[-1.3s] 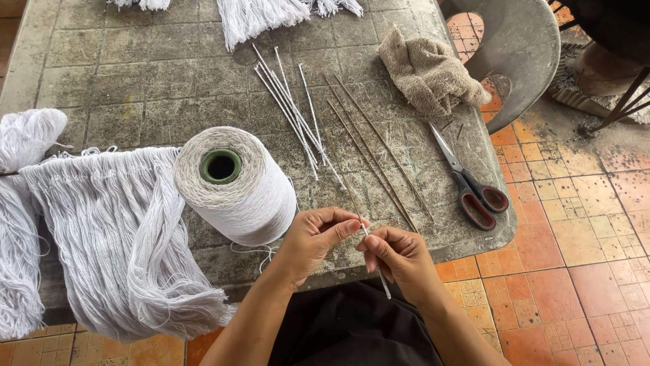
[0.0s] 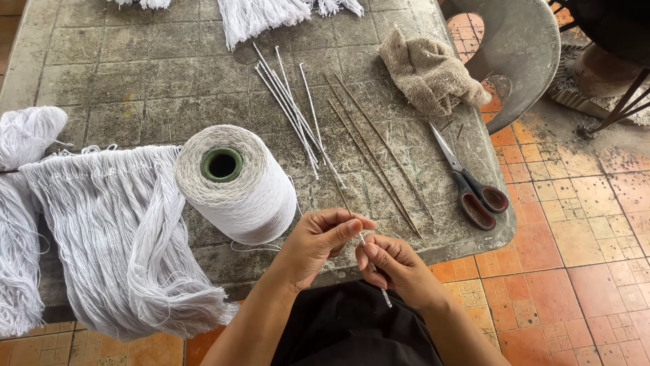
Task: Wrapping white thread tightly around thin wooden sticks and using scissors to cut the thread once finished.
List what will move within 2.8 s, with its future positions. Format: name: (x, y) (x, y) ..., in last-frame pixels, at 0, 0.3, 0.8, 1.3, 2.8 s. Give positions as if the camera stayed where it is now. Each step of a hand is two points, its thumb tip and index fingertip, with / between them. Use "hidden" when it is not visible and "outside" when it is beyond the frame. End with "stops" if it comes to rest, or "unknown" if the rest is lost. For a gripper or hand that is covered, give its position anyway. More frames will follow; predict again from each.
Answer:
left hand: (359, 225)/(371, 228) (353, 224)/(371, 221) (352, 224)/(355, 219) (360, 224)/(363, 222) (358, 229)/(370, 227)
right hand: (368, 248)/(361, 269) (368, 251)/(367, 273) (371, 252)/(369, 276) (359, 242)/(364, 246) (370, 248)/(368, 269)

